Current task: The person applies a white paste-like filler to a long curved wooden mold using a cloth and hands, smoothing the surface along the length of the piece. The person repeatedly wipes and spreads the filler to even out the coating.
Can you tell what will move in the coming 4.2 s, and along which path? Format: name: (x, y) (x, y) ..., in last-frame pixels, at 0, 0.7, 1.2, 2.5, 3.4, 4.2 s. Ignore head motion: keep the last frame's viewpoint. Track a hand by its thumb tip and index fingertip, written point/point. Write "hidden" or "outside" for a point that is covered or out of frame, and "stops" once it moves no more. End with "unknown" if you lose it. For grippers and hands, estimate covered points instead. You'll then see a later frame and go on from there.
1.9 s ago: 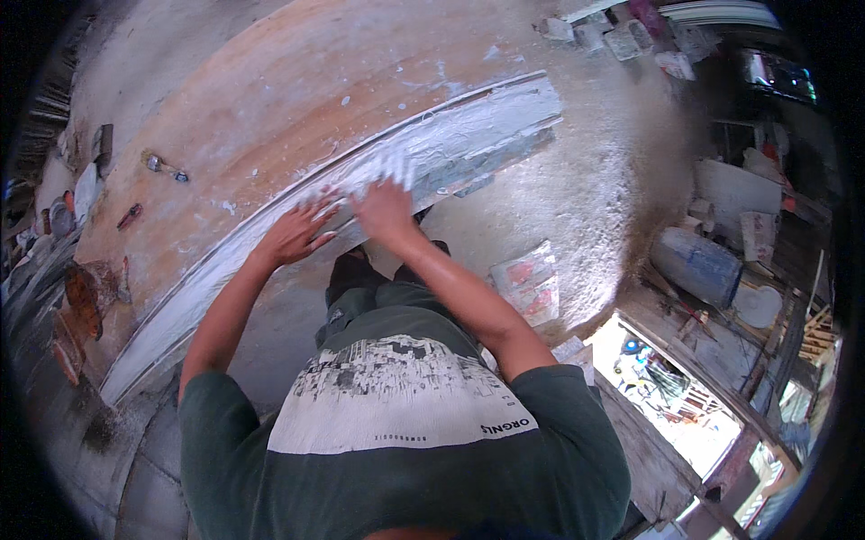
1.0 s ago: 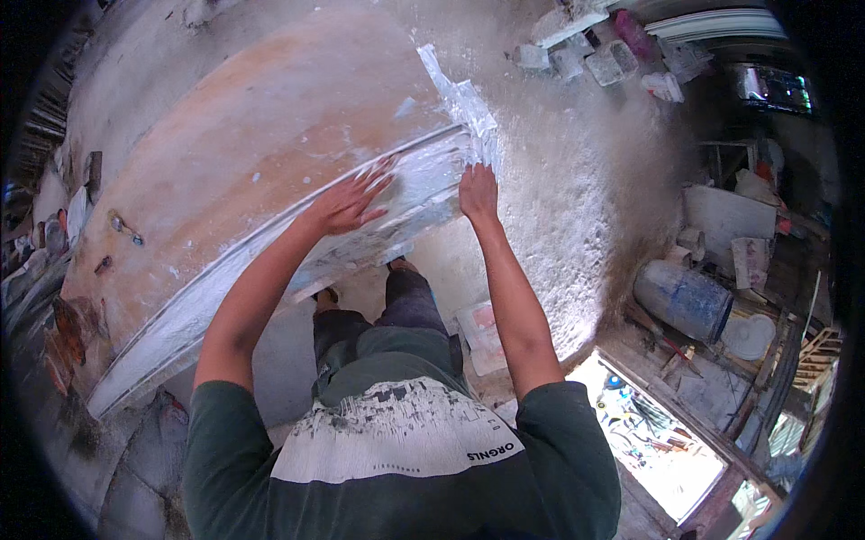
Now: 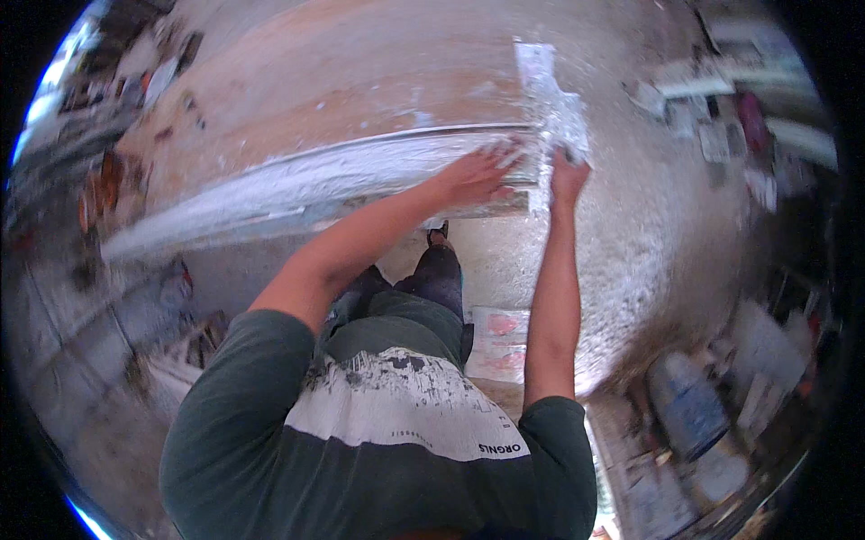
left hand: (509, 192)/(518, 154) (295, 186)/(273, 174) (191, 236)/(196, 227) (117, 275)/(122, 270) (114, 263)/(113, 255) (128, 258)/(132, 251)
right hand: (551, 149)/(564, 145) (365, 187)/(379, 174) (247, 201)/(252, 187) (132, 250)/(134, 241) (139, 263)/(138, 254) (135, 233)/(145, 224)

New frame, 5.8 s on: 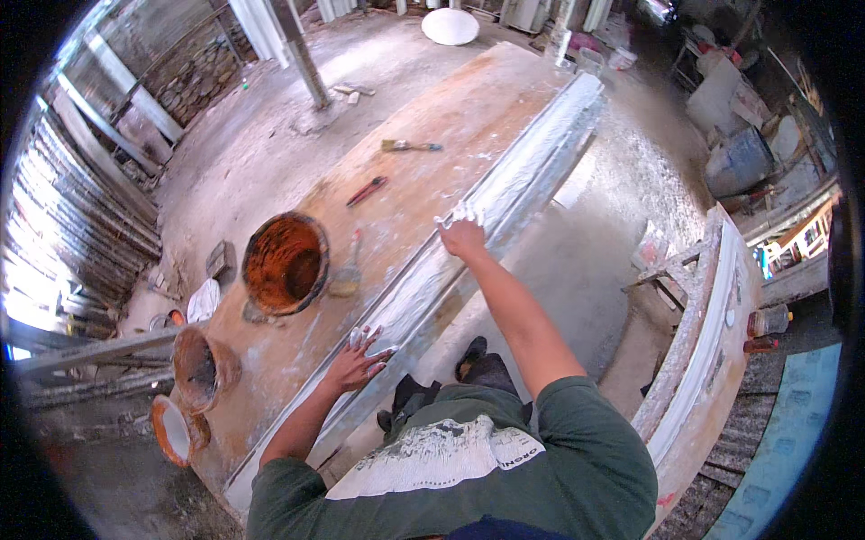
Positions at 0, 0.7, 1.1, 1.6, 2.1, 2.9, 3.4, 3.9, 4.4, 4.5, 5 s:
left hand: (384, 367)/(391, 350) (507, 227)/(506, 215) (553, 177)/(550, 170) (572, 145)/(568, 137) (592, 115)/(587, 111) (575, 111)/(565, 107) (544, 117)/(527, 118) (529, 141)/(511, 146) (543, 136)/(526, 134) (549, 131)/(534, 127) (545, 135)/(528, 133)
right hand: (435, 225)/(455, 230) (507, 151)/(519, 158) (569, 101)/(573, 113) (560, 103)/(568, 110) (592, 97)/(597, 108) (582, 108)/(583, 103) (573, 115)/(576, 111) (567, 127)/(568, 115) (583, 111)/(586, 108) (582, 113)/(580, 102) (581, 121)/(574, 115)

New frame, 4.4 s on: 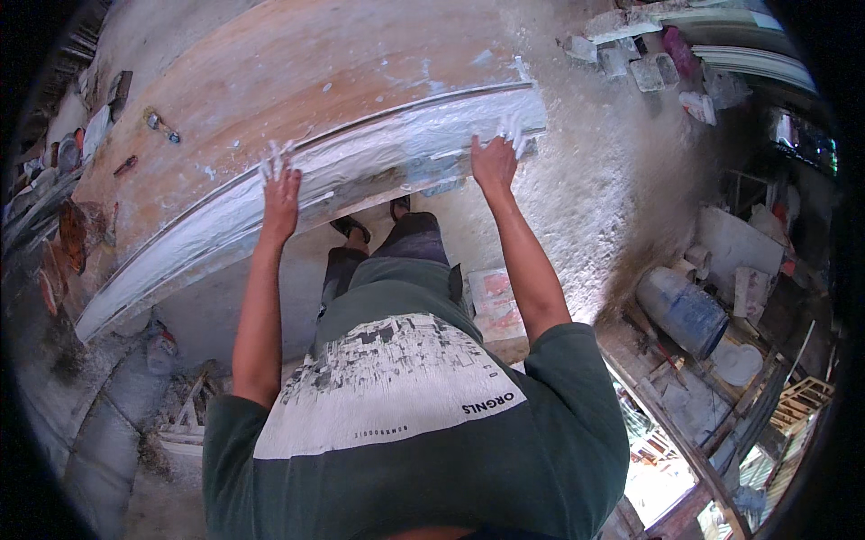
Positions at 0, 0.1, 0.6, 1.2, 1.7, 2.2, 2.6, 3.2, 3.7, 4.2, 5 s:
left hand: (297, 175)/(289, 151) (316, 169)/(310, 144) (298, 176)/(289, 154) unknown
right hand: (475, 137)/(496, 134) (451, 147)/(473, 128) (439, 155)/(439, 138) (471, 152)/(465, 133) (467, 139)/(451, 119) (428, 155)/(412, 133) (383, 175)/(366, 154) (480, 139)/(483, 124) (412, 136)/(412, 134) (422, 143)/(421, 140) (462, 138)/(463, 120)

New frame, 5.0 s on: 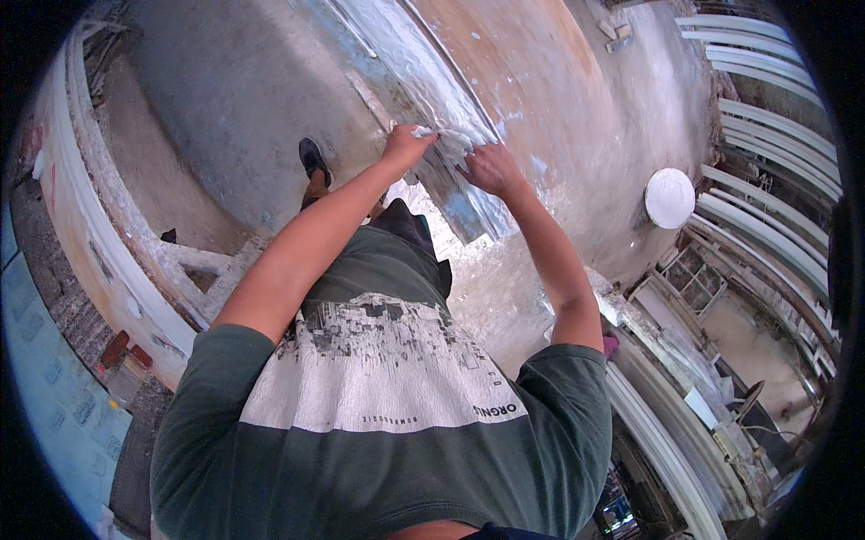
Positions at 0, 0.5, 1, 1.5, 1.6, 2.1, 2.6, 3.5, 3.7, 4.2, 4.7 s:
left hand: (437, 136)/(416, 130) (435, 136)/(414, 126) (450, 134)/(425, 124) (372, 95)/(367, 100) (348, 104)/(349, 108) (341, 95)/(347, 98) (373, 84)/(378, 87) (237, 50)/(254, 50) (197, 41)/(214, 38) outside unknown
right hand: (460, 169)/(476, 165) (456, 169)/(474, 173) (480, 180)/(495, 181) (419, 116)/(437, 116) (393, 84)/(411, 81) (465, 219)/(481, 211) (455, 211)/(465, 189) (397, 78)/(417, 78) (366, 34)/(388, 36) outside outside

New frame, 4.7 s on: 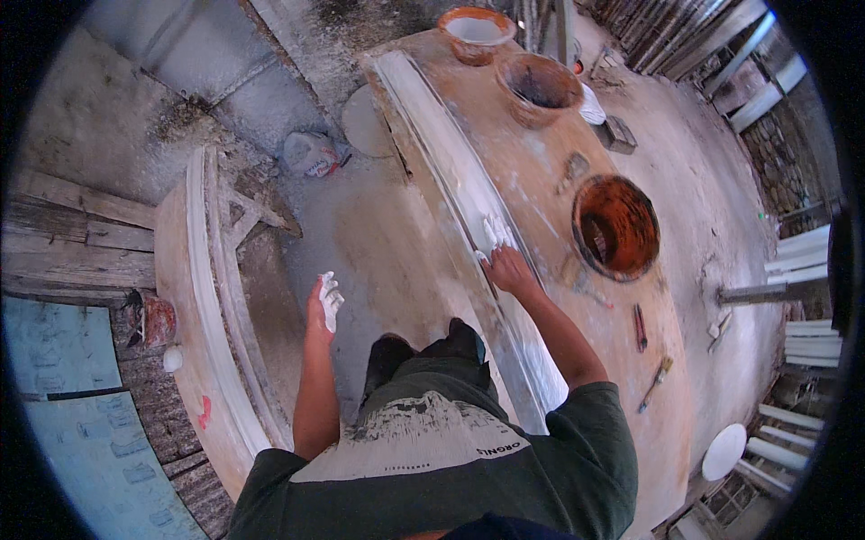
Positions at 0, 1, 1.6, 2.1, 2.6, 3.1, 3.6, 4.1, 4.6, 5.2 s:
small blue-gray scraper blade: hidden hidden hidden hidden hidden hidden (410, 141) (408, 123) (395, 118) (421, 83)
left hand: (320, 278)/(331, 274) (342, 90)/(349, 95) (357, 78)/(364, 85) (365, 77)/(373, 84) (373, 61)/(380, 69) (392, 106)/(397, 114) (411, 149)/(413, 146) (415, 121)/(419, 120) (390, 125)/(401, 118) (418, 88)/(426, 89)
right hand: (482, 262)/(497, 260) (404, 60)/(408, 71) (394, 105)/(405, 104) (388, 88)/(400, 96) (428, 120)/(431, 121) (468, 136)/(466, 148) (471, 164)/(476, 171) (424, 167)/(434, 167) (406, 157)/(415, 158) (466, 158)/(474, 158)

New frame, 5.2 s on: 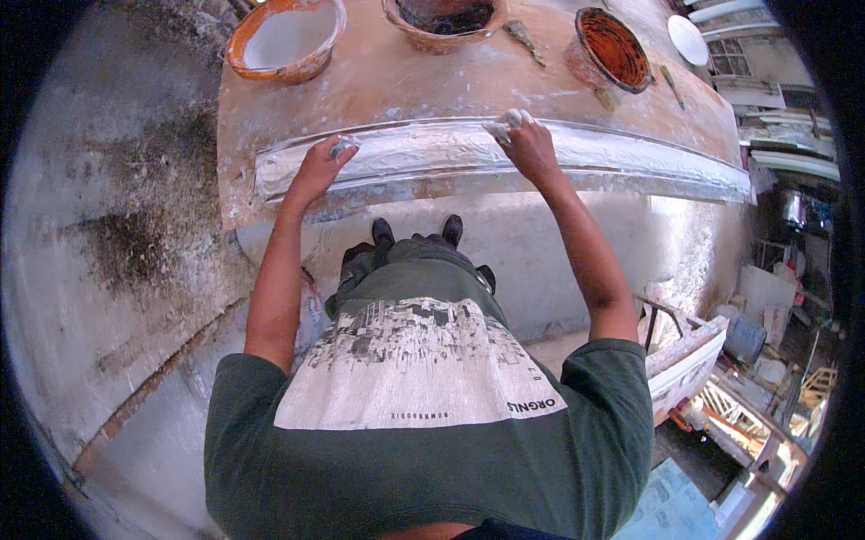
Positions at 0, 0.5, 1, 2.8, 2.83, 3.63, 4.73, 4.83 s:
crumpled white cloth: hidden hidden hidden (668, 380) (668, 381) (704, 353) (643, 174) (624, 167)
small blue-gray scraper blade: (342, 146) (314, 151) (424, 117) (716, 247) (716, 251) (725, 269) (644, 218) (627, 215)
left hand: (356, 151)/(349, 143) (326, 156)/(313, 142) (438, 121)/(425, 112) (718, 252)/(715, 238) (719, 256)/(715, 242) (727, 276)/(722, 271) (655, 212)/(619, 206) (636, 212)/(601, 208)
right hand: (497, 135)/(496, 126) (552, 153)/(556, 150) (558, 134)/(565, 123) (671, 374)/(667, 376) (674, 375)/(670, 377) (701, 361)/(701, 366) (641, 168)/(639, 154) (625, 157)/(619, 139)

